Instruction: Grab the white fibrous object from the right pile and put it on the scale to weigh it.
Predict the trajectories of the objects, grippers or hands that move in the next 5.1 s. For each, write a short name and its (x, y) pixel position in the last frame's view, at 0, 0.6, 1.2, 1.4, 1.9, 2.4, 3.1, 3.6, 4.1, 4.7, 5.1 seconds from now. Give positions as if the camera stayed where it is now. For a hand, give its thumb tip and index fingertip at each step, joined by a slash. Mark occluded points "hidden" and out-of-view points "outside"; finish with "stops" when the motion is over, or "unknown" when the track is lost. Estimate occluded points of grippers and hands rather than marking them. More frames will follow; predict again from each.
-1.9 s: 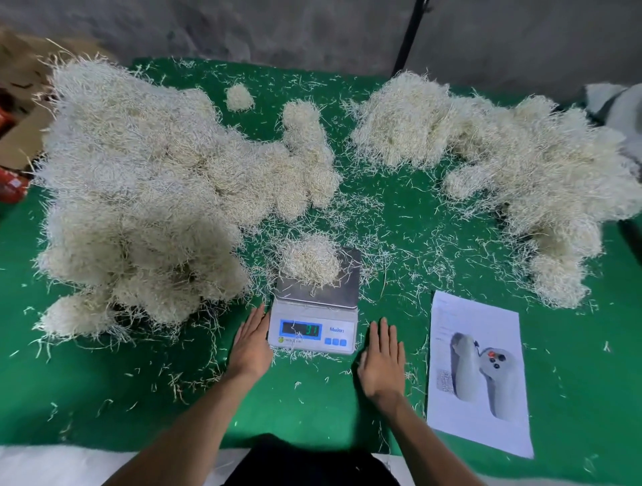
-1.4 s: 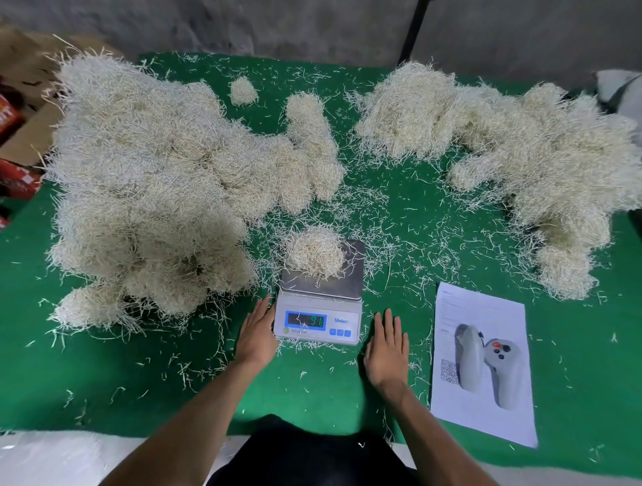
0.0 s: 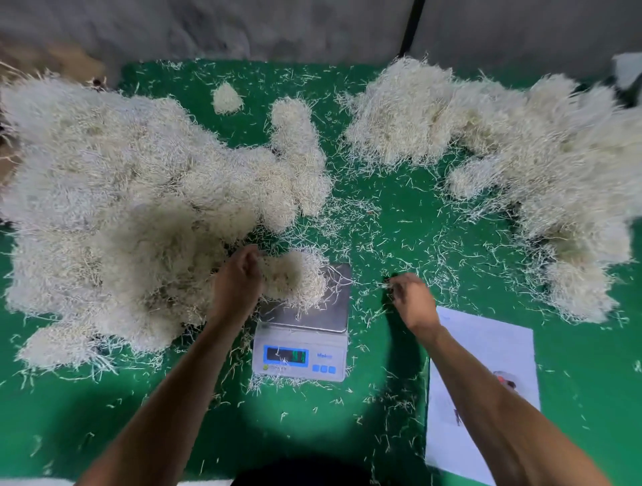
left hand: (254, 254)/(259, 246) (370, 223)/(366, 199) (408, 189)/(401, 179) (424, 207)/(419, 198) (384, 198)/(371, 189) (365, 209)/(363, 212) (233, 257)/(245, 248) (242, 364)/(241, 340) (247, 379)/(240, 350) (243, 319)/(249, 297) (241, 333)/(253, 315)
right hand: (401, 296)/(393, 286) (428, 239)/(452, 234) (438, 204)/(429, 208) (468, 210)/(467, 207) (476, 227)/(484, 221) (387, 258)/(377, 241) (315, 252)/(328, 237) (355, 378)/(364, 349) (352, 382)/(364, 354) (361, 337)/(373, 315) (351, 305)/(369, 281)

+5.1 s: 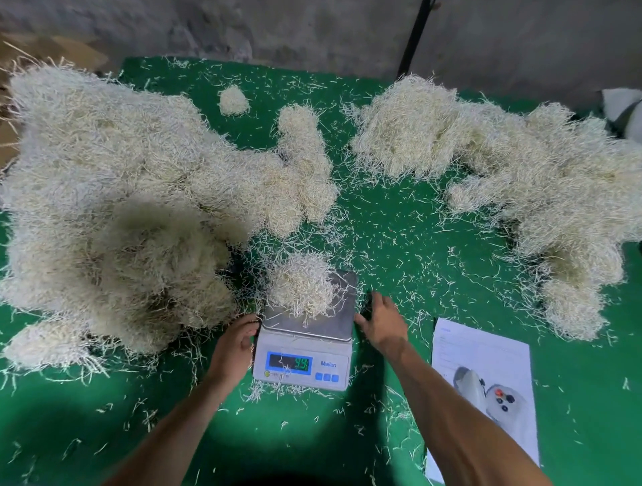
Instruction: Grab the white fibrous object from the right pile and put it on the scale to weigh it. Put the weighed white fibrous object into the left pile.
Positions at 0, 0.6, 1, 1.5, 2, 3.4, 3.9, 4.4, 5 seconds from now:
clump of white shredded fibers: (301, 286) (301, 286) (301, 286) (301, 286) (301, 286) (275, 252) (267, 237) (273, 192) hidden
left hand: (242, 339)/(254, 321) (244, 349)/(257, 329) (247, 353)/(257, 329) (243, 364)/(258, 338) (241, 360)/(259, 337) (271, 264)/(255, 251) unknown
right hand: (354, 315)/(372, 291) (371, 265)/(368, 268) (320, 264)/(320, 261) (355, 378)/(367, 353) (354, 387)/(361, 364) (271, 257)/(265, 248) (255, 220)/(245, 219) (261, 205)/(289, 181) (363, 179)/(371, 170)

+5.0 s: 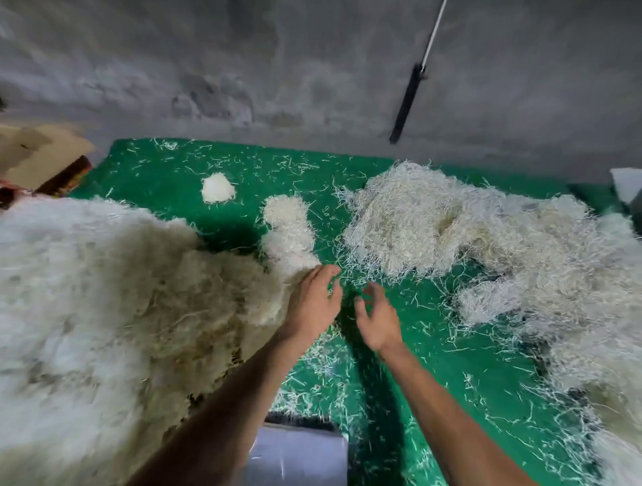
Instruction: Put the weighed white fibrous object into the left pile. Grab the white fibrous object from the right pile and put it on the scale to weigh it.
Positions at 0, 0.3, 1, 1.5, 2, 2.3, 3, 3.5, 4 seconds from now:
clump of white shredded fibers: hidden hidden (398, 341) (422, 331) (418, 279) (411, 309) (395, 280) (414, 292) (408, 296)
left hand: (337, 283)/(340, 269) (372, 264)/(361, 246) (386, 350)/(360, 323) (417, 317)/(418, 292) (385, 275)/(389, 256) (446, 300)/(417, 271) (425, 263)/(389, 248) (426, 297)/(391, 252) (409, 291)/(396, 266)
right hand: (357, 299)/(367, 284) (382, 264)/(390, 250) (403, 372)/(400, 365) (463, 309)/(421, 312) (466, 267)/(448, 278) (431, 291)/(430, 289) (473, 254)/(488, 254) (450, 270)/(441, 272) (434, 278)/(428, 290)

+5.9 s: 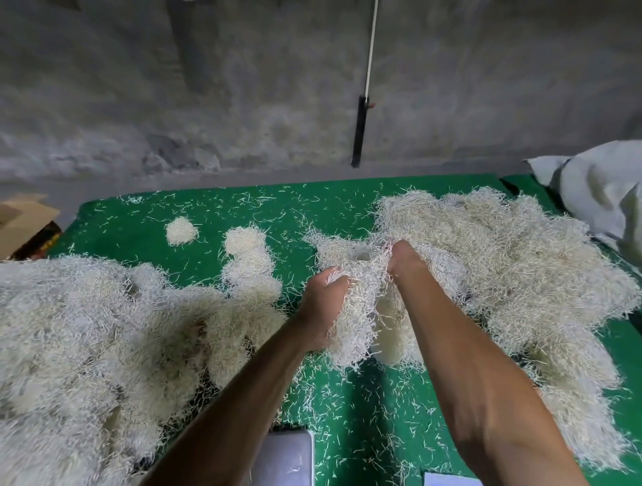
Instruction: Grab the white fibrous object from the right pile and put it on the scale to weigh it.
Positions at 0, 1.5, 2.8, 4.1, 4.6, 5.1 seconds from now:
clump of white shredded fibers: (353, 301) (256, 383) (263, 470) (256, 356) (283, 376) (237, 390)
left hand: (344, 286)/(335, 265) (210, 434)/(203, 395) outside (209, 397)/(207, 367) (284, 392)/(265, 364) (241, 405)/(217, 376)
right hand: (392, 265)/(393, 259) (222, 434)/(295, 384) outside (302, 345)/(294, 344) (324, 299)/(317, 298) (381, 291)/(388, 282)

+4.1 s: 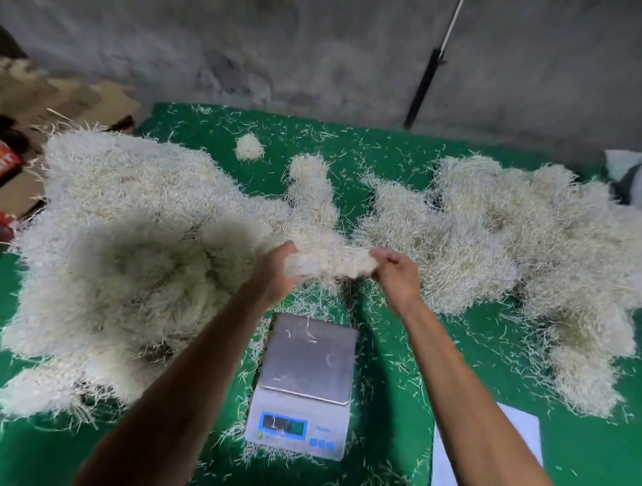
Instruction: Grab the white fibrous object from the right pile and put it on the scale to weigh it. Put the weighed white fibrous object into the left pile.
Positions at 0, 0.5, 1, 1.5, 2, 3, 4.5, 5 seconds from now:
clump of white shredded fibers: (323, 261) (342, 282) (301, 284) (313, 321) (314, 344) (314, 344) (279, 257) (267, 248)
left hand: (292, 277)/(292, 254) (350, 289)/(332, 267) (314, 290)/(292, 266) (314, 309)/(303, 287) (234, 415)/(242, 404) (232, 464)/(240, 427) (276, 248)/(265, 240) (235, 225)/(277, 230)
right hand: (375, 254)/(368, 252) (402, 222)/(397, 219) (448, 229)/(455, 224) (322, 318)/(323, 310) (375, 411)/(375, 413) (357, 484)/(365, 450) (276, 236)/(259, 239) (238, 243)/(235, 247)

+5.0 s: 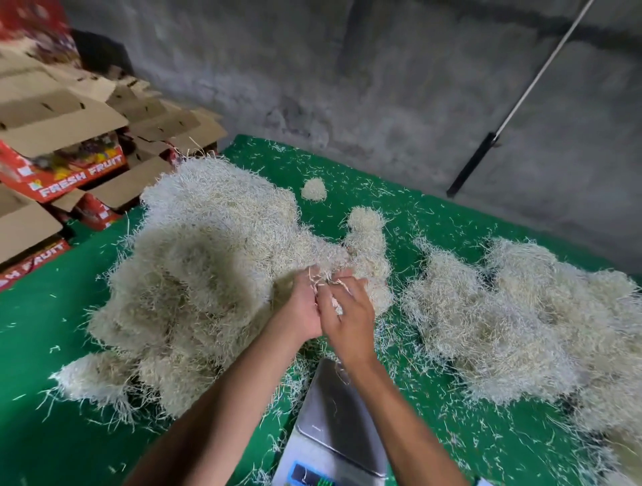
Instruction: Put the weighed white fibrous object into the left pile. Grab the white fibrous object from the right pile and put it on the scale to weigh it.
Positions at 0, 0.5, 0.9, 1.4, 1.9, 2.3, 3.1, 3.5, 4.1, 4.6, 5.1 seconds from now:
clump of white shredded fibers: (329, 291) (353, 201) (368, 251) (368, 251) hidden hidden hidden hidden hidden hidden hidden
clump of white shredded fibers: hidden hidden hidden (513, 341) (546, 294) outside (587, 229) (574, 209) (568, 224) (603, 205) (580, 247)
left hand: (319, 267)/(354, 279) (314, 295)/(336, 311) (379, 335)/(388, 344) (473, 340)/(474, 340) (550, 265)/(530, 296) outside/(632, 194) (615, 263)/(546, 236) (584, 208)/(546, 206) (542, 223)/(523, 222) (611, 197)/(569, 195) (586, 252)/(579, 248)
right hand: (324, 286)/(317, 288) (354, 190)/(364, 170) (396, 328)/(395, 330) (497, 340)/(547, 327) (558, 284)/(549, 297) outside (616, 232)/(610, 222) (562, 260)/(606, 223) (634, 256)/(637, 235) (625, 252)/(611, 238) (587, 273)/(595, 279)

